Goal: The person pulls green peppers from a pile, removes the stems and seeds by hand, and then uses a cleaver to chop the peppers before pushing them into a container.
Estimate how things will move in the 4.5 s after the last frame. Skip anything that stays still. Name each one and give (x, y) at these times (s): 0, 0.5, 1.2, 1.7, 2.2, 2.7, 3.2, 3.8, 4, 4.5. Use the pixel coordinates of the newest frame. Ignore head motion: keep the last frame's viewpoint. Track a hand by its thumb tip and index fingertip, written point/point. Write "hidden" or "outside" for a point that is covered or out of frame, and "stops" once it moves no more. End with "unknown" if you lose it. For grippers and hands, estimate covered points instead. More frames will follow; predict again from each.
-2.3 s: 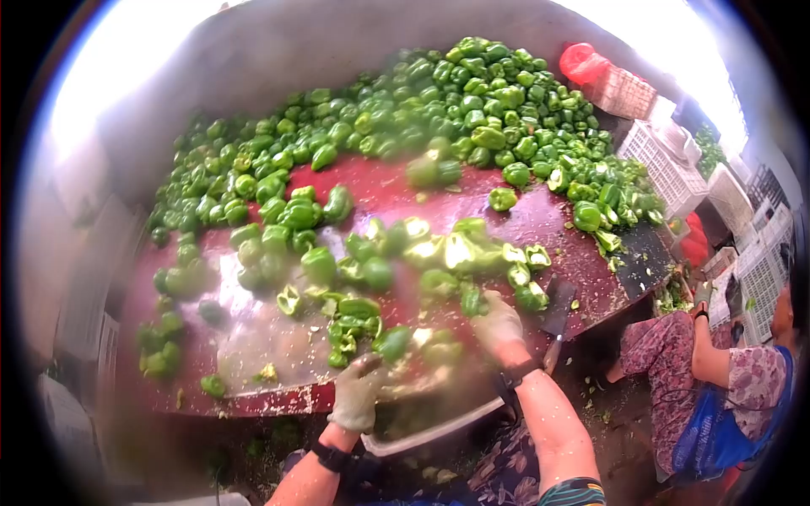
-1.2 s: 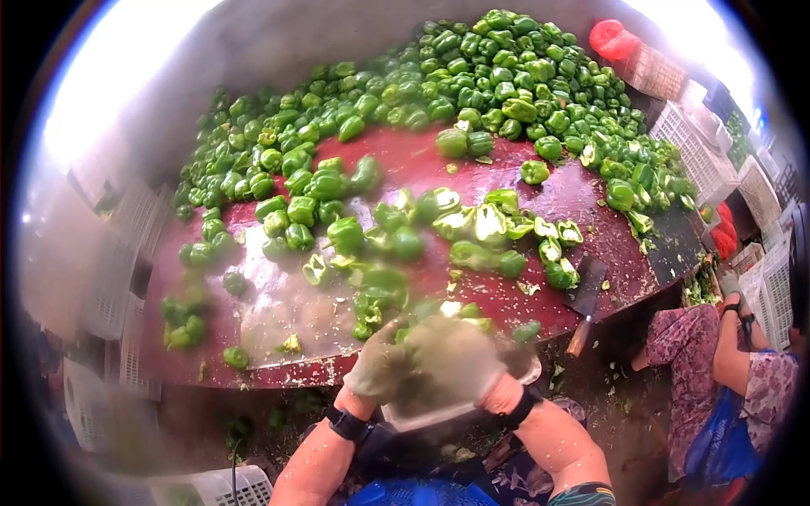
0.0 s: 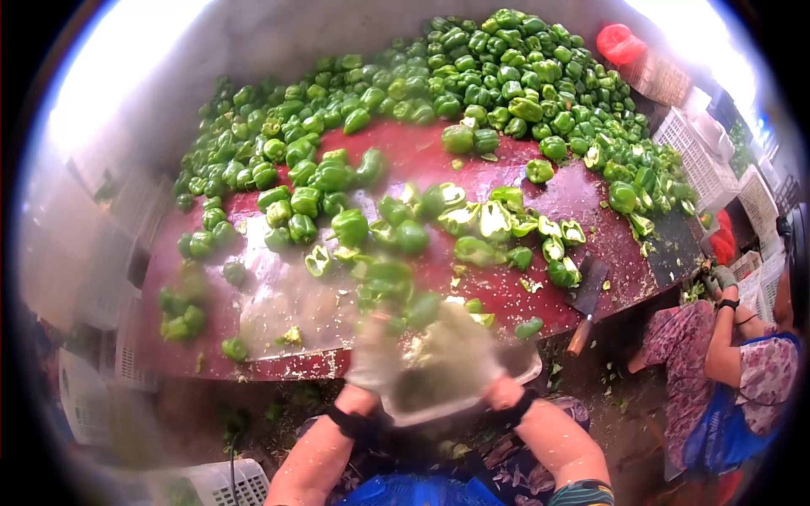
small green pepper half: (408, 350) (396, 334) hidden hidden hidden hidden hidden hidden hidden hidden
long green pepper half: (478, 252) (476, 246) (399, 350) (407, 360) (396, 357) (413, 345) (405, 345) (402, 349) (396, 345) (392, 322)
left hand: (399, 336)/(403, 314) (396, 342)/(402, 318) (405, 356)/(416, 320) (406, 340)/(414, 320) (381, 335)/(396, 319) (421, 363)/(417, 326) (411, 361)/(406, 327) (384, 358)/(394, 320) (381, 353)/(388, 314) (396, 340)/(381, 304)
right hand: (428, 344)/(428, 332) (483, 257)/(479, 253) (411, 373)/(409, 360) (416, 378)/(418, 357) (413, 364)/(409, 347) (426, 342)/(428, 338) (428, 338)/(425, 340) (443, 340)/(436, 341) (440, 359)/(431, 354) (467, 298)/(469, 287)

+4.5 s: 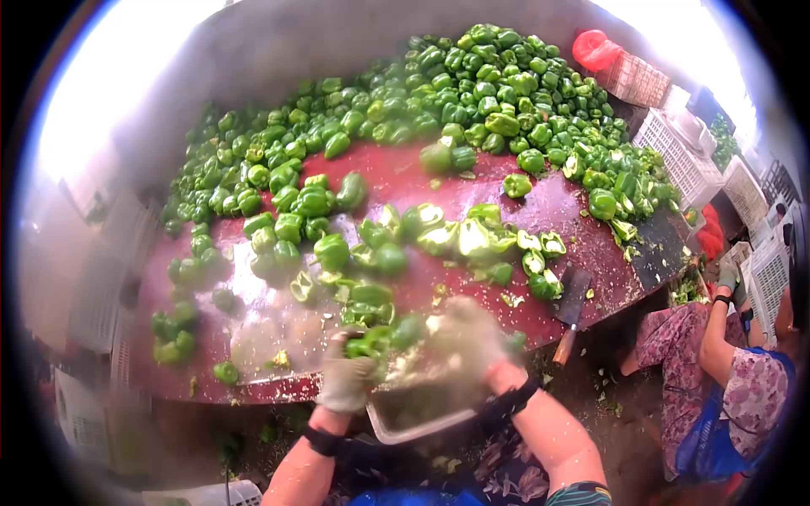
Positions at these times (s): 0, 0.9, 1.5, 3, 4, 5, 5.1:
long green pepper half: (371, 344) (357, 357) outside hidden hidden hidden hidden
large green pepper half: (475, 238) (469, 260) (420, 356) (397, 379) (357, 356) (390, 382) (389, 381)
left hand: (377, 361)/(361, 327) (355, 357)/(349, 331) outside (394, 352)/(400, 349) (324, 327)/(350, 320) (368, 353)/(397, 347) (365, 350)/(394, 347)
right hand: (445, 317)/(447, 306) (471, 281)/(474, 271) (420, 385)/(415, 361) (393, 396)/(399, 382) (420, 405)/(425, 392) (424, 358)/(416, 353) (410, 379)/(398, 371)

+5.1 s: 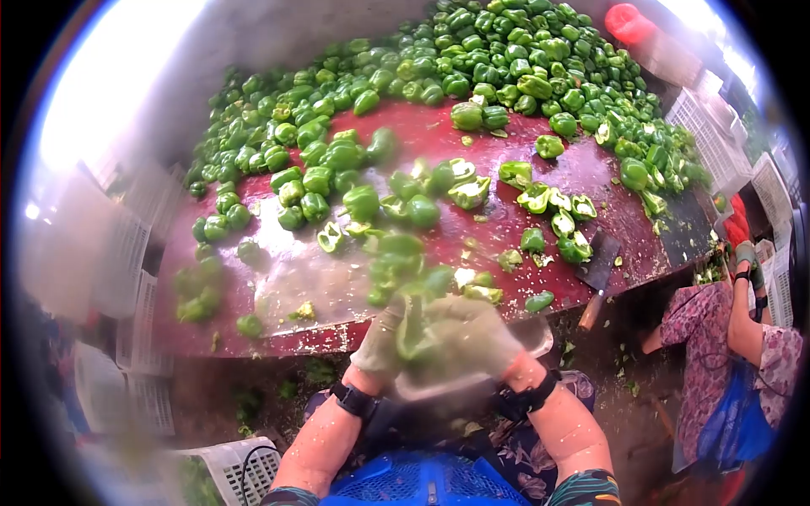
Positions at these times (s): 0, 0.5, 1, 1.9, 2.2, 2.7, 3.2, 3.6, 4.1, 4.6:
large green pepper half: (415, 329) (427, 322) (435, 321) (418, 311) (422, 315) (414, 309) (400, 316) (360, 318) hidden hidden
left hand: (393, 295)/(421, 295) (412, 301)/(440, 306) (420, 309)/(451, 307) (429, 344)/(431, 295) (424, 353)/(436, 304) (409, 336)/(417, 299) (402, 316)/(407, 302) (356, 333)/(360, 304) (169, 467)/(171, 470) (187, 389)/(175, 376)
right hand: (437, 327)/(425, 318) (420, 332)/(420, 333) (441, 307)/(443, 317) (427, 328)/(436, 312) (446, 310)/(450, 305) (429, 325)/(431, 325) (463, 297)/(462, 285) (468, 281)/(469, 269) (451, 289)/(449, 282) (432, 283)/(434, 267)

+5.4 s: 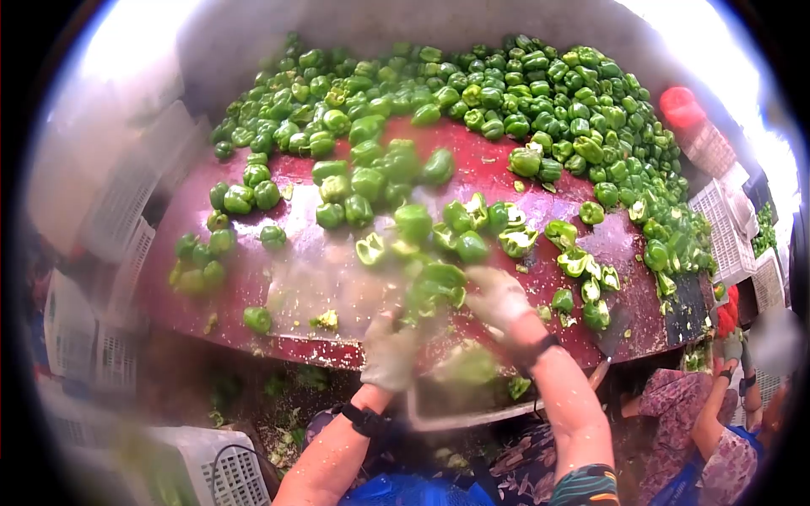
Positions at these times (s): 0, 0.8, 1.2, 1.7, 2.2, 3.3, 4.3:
bunch of green pepper scraps: (434, 291) (476, 371) hidden hidden hidden hidden hidden
dark green pepper half: (595, 315) (595, 315) (595, 315) (560, 304) (465, 351) (464, 363) (458, 352)
left hand: (411, 326)/(410, 306) (465, 387)/(481, 361) (471, 408)/(473, 401) (480, 378)/(486, 355) (451, 329)/(472, 323) (470, 363)/(479, 333) (461, 332)/(470, 318)
right hand: (469, 295)/(466, 275) (491, 378)/(490, 363) (522, 363)/(523, 357) (560, 317)/(569, 310) (506, 362)/(509, 342) (490, 357)/(487, 350) (488, 358)/(476, 353)

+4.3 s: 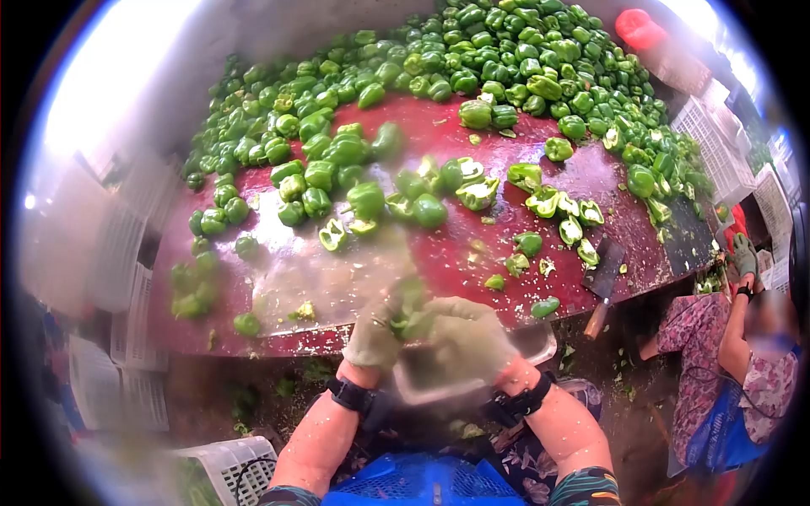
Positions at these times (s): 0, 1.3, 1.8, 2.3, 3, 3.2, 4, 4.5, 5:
cleaver with wooden handle: (604, 278) (604, 278) (604, 278) (604, 278) (604, 278) (606, 269) (576, 251) (461, 267) (451, 294)
dark green pepper half: (410, 316) (372, 308) (233, 349) hidden hidden hidden hidden hidden hidden
round green pepper: (429, 211) (419, 203) (466, 286) (479, 308) (476, 302) (453, 287) (448, 273) stops
left hand: (403, 295)/(417, 279) (378, 306)/(378, 287) (233, 351)/(225, 337) (175, 463)/(170, 460) (476, 309)/(472, 280) (461, 288)/(457, 267) (441, 275)/(435, 261) stops
right hand: (439, 318)/(427, 314) (424, 213)/(425, 200) (461, 295)/(452, 273) (483, 289)/(477, 285) (532, 286)/(532, 266) (594, 293)/(607, 281) (576, 300)/(582, 277) (488, 318)/(495, 282) (464, 306)/(472, 274)

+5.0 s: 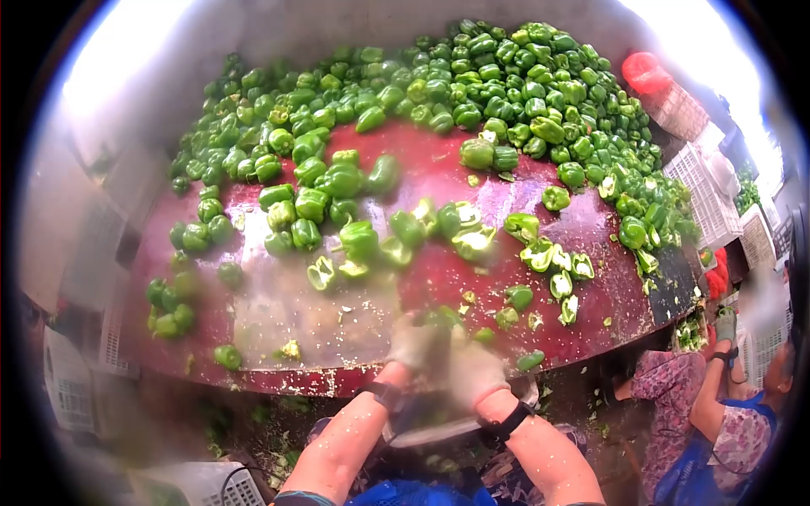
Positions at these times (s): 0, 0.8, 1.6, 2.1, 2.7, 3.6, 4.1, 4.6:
cleaver with wooden handle: (442, 348) (609, 311) (603, 319) stops
round green pepper: (437, 325) (455, 322) (456, 321) (456, 321) (456, 321) (456, 321) (448, 318) (443, 333)
hollow green pepper half: (538, 256) (538, 256) (536, 264) (438, 335) (468, 357) (412, 326) (400, 339) (296, 336)
left hand: (437, 329)/(434, 314) (429, 324)/(425, 308) (417, 313)/(414, 293) (444, 348)/(452, 321) (459, 367)/(475, 344) (412, 326)/(413, 307) (398, 336)/(398, 316) (290, 335)/(286, 319)
right hand: (455, 363)/(464, 330) (603, 328)/(605, 322) (536, 282)/(533, 268) (462, 377)/(445, 357) (482, 354)/(484, 340) (476, 321)/(474, 311) (466, 320)/(462, 309) (453, 326)/(465, 315)

